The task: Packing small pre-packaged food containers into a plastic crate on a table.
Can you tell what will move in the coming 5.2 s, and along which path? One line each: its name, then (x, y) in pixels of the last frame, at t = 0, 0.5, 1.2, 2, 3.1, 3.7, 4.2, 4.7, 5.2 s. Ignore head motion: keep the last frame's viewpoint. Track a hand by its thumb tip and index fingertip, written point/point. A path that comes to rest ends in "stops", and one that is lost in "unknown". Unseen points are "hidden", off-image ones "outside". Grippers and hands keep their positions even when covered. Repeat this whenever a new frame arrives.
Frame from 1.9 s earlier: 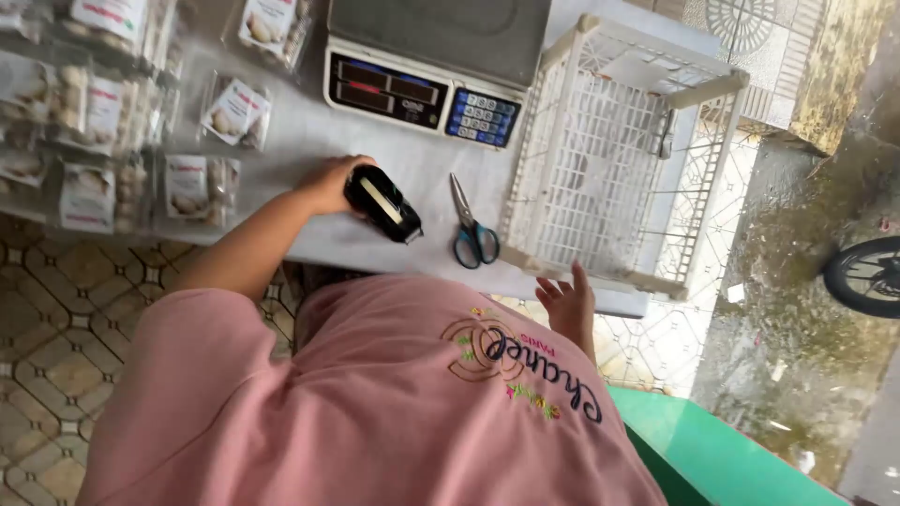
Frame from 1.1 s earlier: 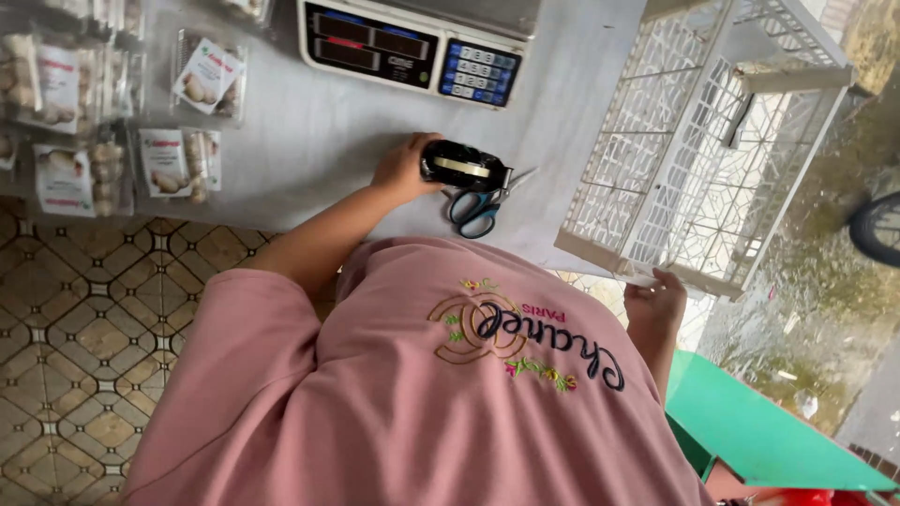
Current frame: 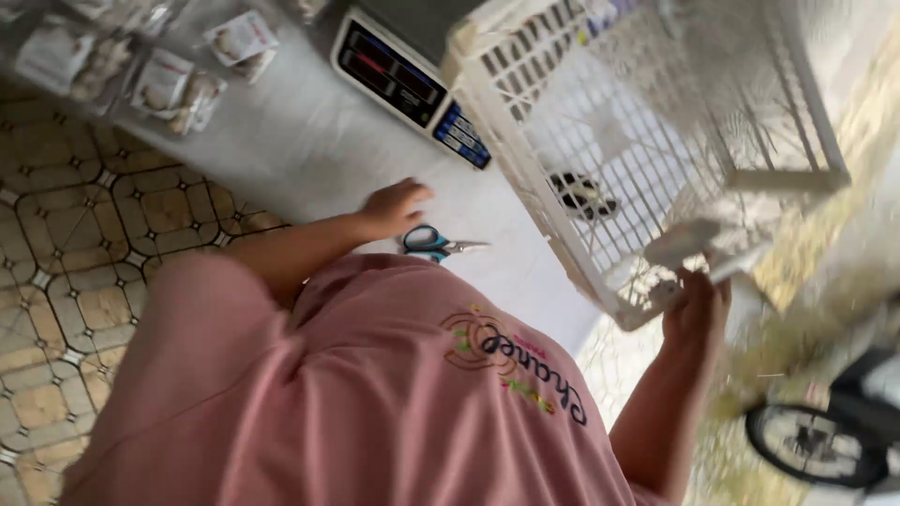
white plastic crate: (647, 148) (516, 19) outside stops
clear labeled garlic container: outside outside outside outside (276, 40) outside outside outside outside
left hand: (422, 212)/(431, 195) (205, 301)/(205, 294) (35, 155)/(44, 152) outside (236, 10)/(269, 21) (227, 20)/(246, 20) (168, 39)/(175, 37) (145, 15)/(152, 14) outside
right hand: (677, 276)/(709, 246) (610, 87)/(614, 79) outside outside outside outside outside outside outside

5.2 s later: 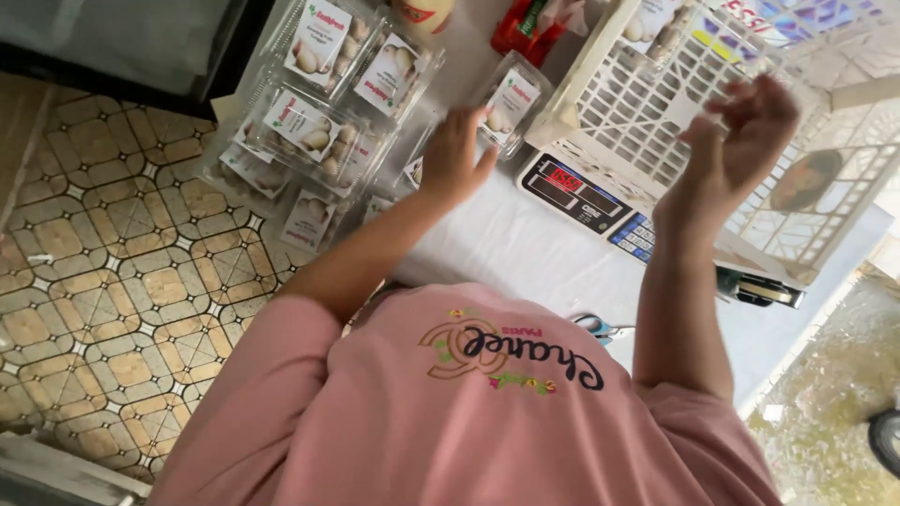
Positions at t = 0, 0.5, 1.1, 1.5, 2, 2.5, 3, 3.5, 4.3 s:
clear labeled garlic container: (510, 103) (497, 115) (534, 209) (719, 101) (589, 91) (592, 91) (602, 92) stops
clear labeled garlic container: hidden hidden (529, 120) (529, 120) (519, 119) (509, 126) (477, 201) (603, 176) (762, 31)
left hand: (493, 147)/(488, 112) (508, 130)/(482, 109) (545, 234)/(525, 206) (502, 141)/(495, 118) (514, 120)/(486, 75) (505, 127)/(474, 120) (445, 191)/(445, 192) (511, 163)/(519, 136) (609, 198)/(631, 158)
right hand: (694, 132)/(741, 92) (700, 294)/(727, 277) (548, 244)/(562, 194) (719, 123)/(742, 116) (587, 108)/(594, 107) (611, 102)/(613, 104) (649, 95)/(683, 48) (558, 171)/(557, 143) (733, 41)/(730, 49)

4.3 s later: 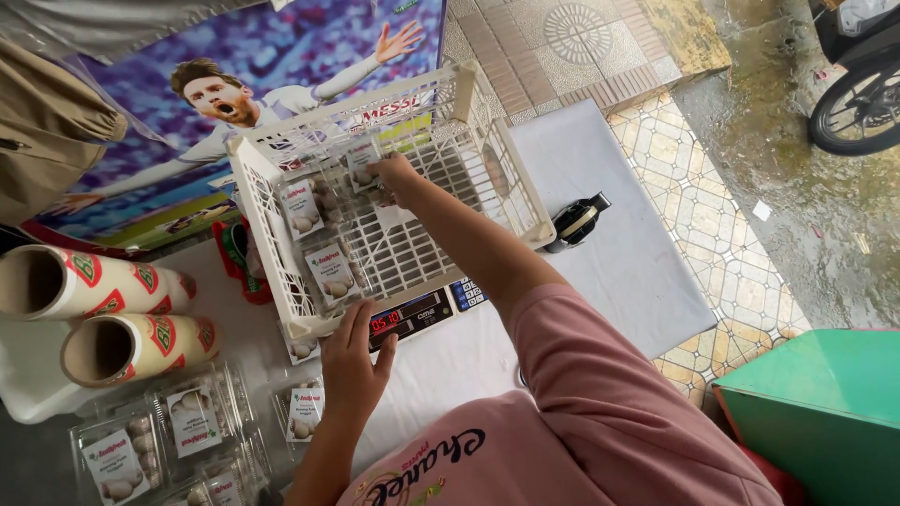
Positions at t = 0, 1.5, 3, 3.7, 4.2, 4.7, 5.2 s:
clear labeled garlic container: (193, 419) (193, 419) (245, 361) (357, 224) (411, 148) (400, 156) (418, 156)
clear labeled garlic container: outside outside (191, 501) (266, 400) (380, 226) (400, 242) (403, 247)
left hand: (392, 335)/(372, 303) (398, 461)/(394, 428) outside (178, 460)/(180, 463) (351, 219)/(354, 230) (378, 224)/(367, 226) (365, 255)/(342, 219)
right hand: (368, 166)/(375, 166) (171, 367)/(102, 362) (233, 388)/(239, 375) (345, 241)/(359, 229) (419, 146)/(423, 144) (407, 144)/(414, 138) (435, 148)/(430, 140)

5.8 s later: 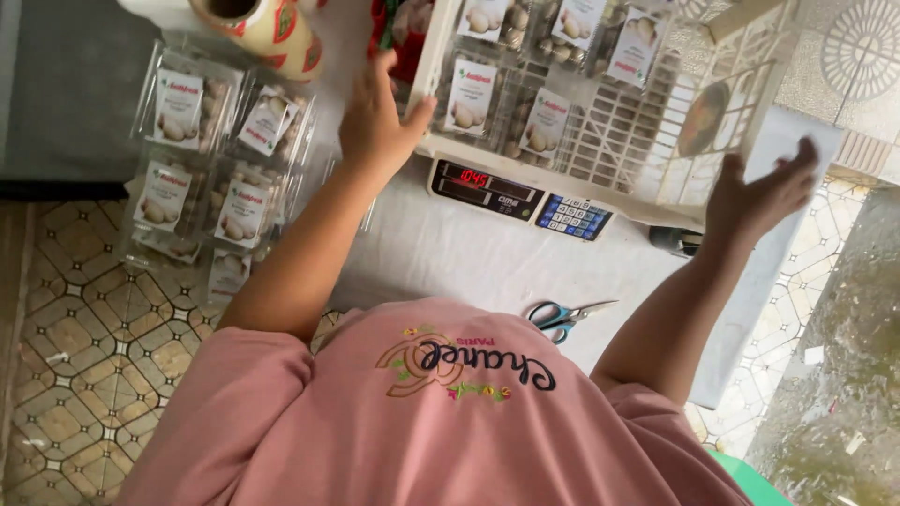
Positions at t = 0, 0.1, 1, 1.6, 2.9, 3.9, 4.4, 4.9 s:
blue-handled scissors: (562, 318) (562, 318) (562, 318) (556, 308) hidden hidden hidden (588, 328)
white plastic crate: (605, 91) (595, 89) (560, 188) stops
digital weighing scale: (520, 191) (520, 191) (505, 223) (482, 259) (505, 268) stops
clear labeled garlic container: (246, 211) (246, 211) (246, 211) (246, 211) (261, 195) (315, 205) (331, 216) (672, 208)
clear labeled garlic container: (183, 107) (183, 107) (183, 107) (183, 107) hidden (159, 110) (203, 271) (507, 202)
left hand: (427, 98)/(392, 55) (427, 107)/(410, 98) (427, 233)/(419, 207) (402, 224)/(398, 237) (152, 158)/(117, 143) (165, 121)/(130, 97) (168, 291)/(196, 251) (483, 206)/(483, 166)
right hand: (736, 162)/(806, 139) (712, 177)/(765, 165) (578, 270)/(583, 256) (551, 323)/(568, 309) (252, 212)/(278, 211) (306, 231)/(293, 202) (318, 245)/(311, 208) (659, 233)/(675, 190)

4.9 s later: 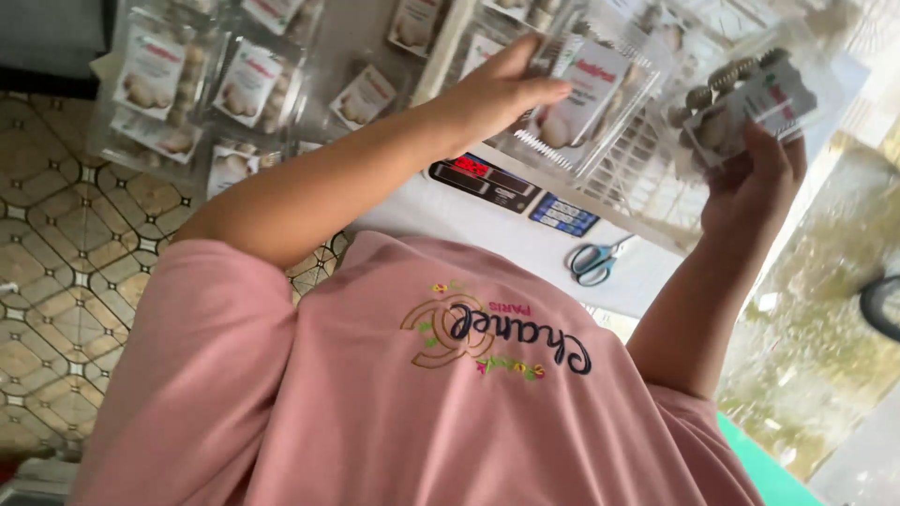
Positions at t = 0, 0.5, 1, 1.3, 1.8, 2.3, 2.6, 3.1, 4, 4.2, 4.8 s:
clear labeled garlic container: (554, 109) (554, 109) (554, 109) (554, 109) (554, 109) (561, 134) (553, 133) (553, 123) stops
clear labeled garlic container: (745, 112) (711, 55) (709, 63) (715, 62) (697, 72) stops
clear labeled garlic container: (584, 91) (614, 136) (624, 142) (624, 142) (624, 142) (624, 142) (615, 143) (610, 146) (602, 151) stops
clear labeled garlic container: (235, 169) (235, 169) (235, 169) (235, 169) (235, 169) (235, 169) (235, 169) (238, 174) (242, 182) (250, 178) (259, 188)
clear labeled garlic container: (319, 173) (319, 173) (319, 173) (319, 173) (319, 173) (319, 173) (319, 173) (319, 173) (320, 178) (328, 180) (528, 182)
left hand: (563, 91)/(552, 52) (600, 128)/(590, 113) (610, 101)/(623, 81) (616, 97)/(659, 21) (587, 65)/(593, 33) (556, 169)/(599, 115) (526, 132)/(581, 107) (255, 115)/(263, 112) (246, 195)/(195, 183) (256, 202)/(228, 195) (251, 207)/(240, 188)
right hand: (736, 135)/(756, 90) (757, 77)/(761, 42) (760, 77)/(753, 51) (791, 55)/(740, 64) (720, 83)/(750, 58) (704, 112)/(716, 67) (620, 162)/(649, 132) (538, 162)/(533, 134) (326, 192)/(357, 180) (354, 195)/(373, 179) (545, 218)/(549, 160)

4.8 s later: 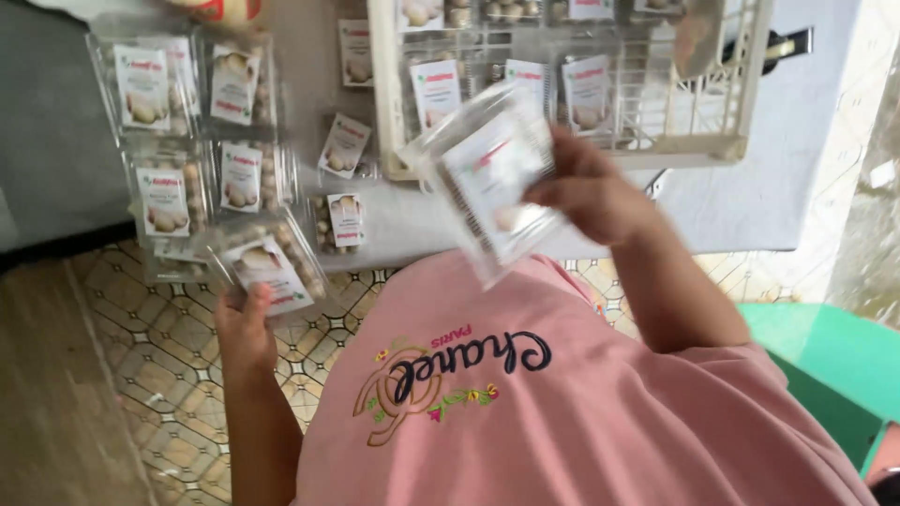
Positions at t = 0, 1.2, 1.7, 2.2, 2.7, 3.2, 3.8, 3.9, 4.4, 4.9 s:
clear labeled garlic container: (269, 267) (501, 87) (502, 88) (509, 78) outside hidden hidden hidden hidden hidden
clear labeled garlic container: (489, 176) (666, 87) (638, 98) stops
clear labeled garlic container: (169, 200) (169, 200) (169, 200) (169, 200) (169, 200) (169, 200) (168, 169) (161, 170) (135, 200) (123, 225)
clear labeled garlic container: (247, 177) (247, 177) (247, 177) (247, 177) (247, 177) (247, 177) (247, 177) (247, 177) (245, 165) (244, 218)
left hand: (267, 286)/(256, 272) (503, 83)/(464, 76) (504, 86)/(467, 79) (507, 79)/(480, 68) (316, 143)/(280, 101) (150, 277)/(128, 276) (169, 168)/(137, 165) (166, 171)/(133, 168) (148, 200)/(107, 196) (91, 240)/(84, 207)
right hand: (525, 202)/(508, 143) (619, 109)/(646, 44) unknown

